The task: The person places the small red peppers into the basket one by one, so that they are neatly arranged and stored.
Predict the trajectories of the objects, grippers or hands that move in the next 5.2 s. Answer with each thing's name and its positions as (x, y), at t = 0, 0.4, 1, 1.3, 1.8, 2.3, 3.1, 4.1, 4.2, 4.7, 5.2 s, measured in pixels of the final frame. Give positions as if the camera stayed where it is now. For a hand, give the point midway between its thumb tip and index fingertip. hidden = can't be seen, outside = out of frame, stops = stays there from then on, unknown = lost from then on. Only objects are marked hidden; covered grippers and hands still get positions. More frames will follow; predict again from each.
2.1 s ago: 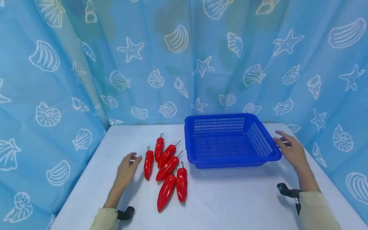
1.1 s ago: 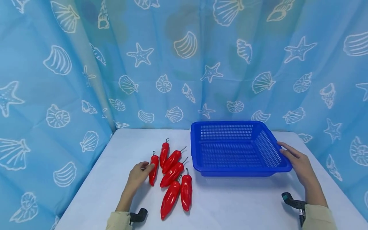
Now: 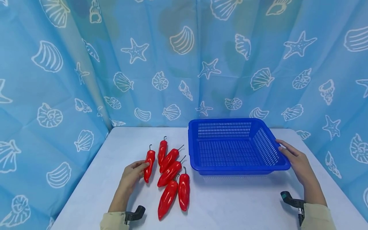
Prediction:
small red pepper: (149, 166) (151, 163) (157, 159) (160, 157) (165, 154) (170, 152) (177, 147) (189, 141) (190, 141) (197, 138) (203, 137)
left hand: (152, 161) (154, 158) (160, 154) (163, 152) (167, 149) (171, 147) (177, 143) (189, 137) (190, 136) (197, 133) (202, 133)

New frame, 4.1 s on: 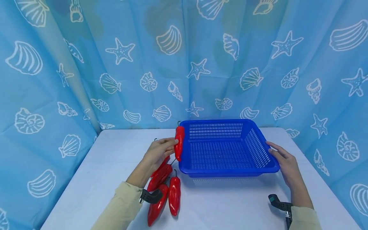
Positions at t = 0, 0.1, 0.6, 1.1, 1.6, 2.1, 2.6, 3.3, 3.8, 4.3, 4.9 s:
small red pepper: (179, 143) (180, 143) (186, 140) (193, 139) (197, 139) (201, 139) (208, 140) (216, 140) (224, 140) (232, 140) (238, 140)
left hand: (179, 139) (180, 138) (187, 135) (193, 134) (196, 135) (201, 135) (207, 136) (216, 136) (223, 136) (230, 136) (236, 136)

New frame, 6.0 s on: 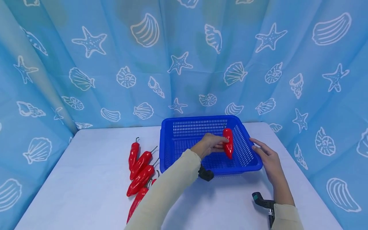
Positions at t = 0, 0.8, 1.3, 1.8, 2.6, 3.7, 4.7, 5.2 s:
small red pepper: (228, 143) (231, 150) stops
left hand: (227, 139) (227, 144) (227, 145) (226, 146) (226, 140) (206, 143) (181, 144) (166, 149)

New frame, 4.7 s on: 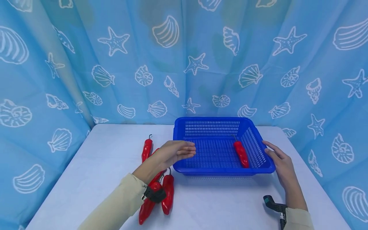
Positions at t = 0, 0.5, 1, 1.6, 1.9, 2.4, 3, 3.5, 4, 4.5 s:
small red pepper: (148, 206) (148, 206) (148, 206) (148, 206) (148, 206) (148, 206) (148, 206) (151, 202) (152, 205) (151, 197)
left hand: (194, 143) (180, 146) (160, 154) (152, 171) (150, 177) (150, 184) (149, 191) (153, 195) (155, 196) (154, 188)

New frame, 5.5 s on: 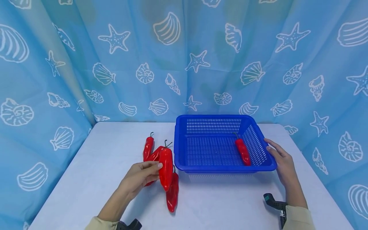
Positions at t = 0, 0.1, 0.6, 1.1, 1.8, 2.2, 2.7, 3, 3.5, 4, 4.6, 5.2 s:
small red pepper: (166, 169) (167, 167) (174, 156) (180, 150) (193, 145) (199, 145) (205, 140) (211, 138) (218, 135) (226, 138) (229, 143) (232, 147)
left hand: (166, 161) (167, 159) (173, 150) (180, 144) (191, 140) (197, 139) (204, 135) (209, 133) (217, 130) (224, 134) (227, 140) (230, 143)

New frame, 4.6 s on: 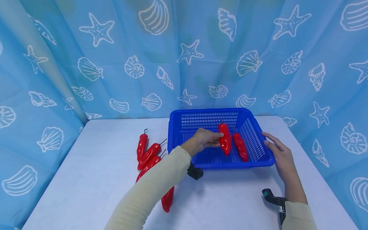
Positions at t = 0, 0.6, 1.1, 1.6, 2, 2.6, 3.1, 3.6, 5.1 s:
small red pepper: (225, 139) (227, 143) (229, 147) stops
left hand: (223, 135) (226, 139) (224, 143) (225, 143) (217, 139) (208, 138) (200, 139) (192, 140) (163, 172)

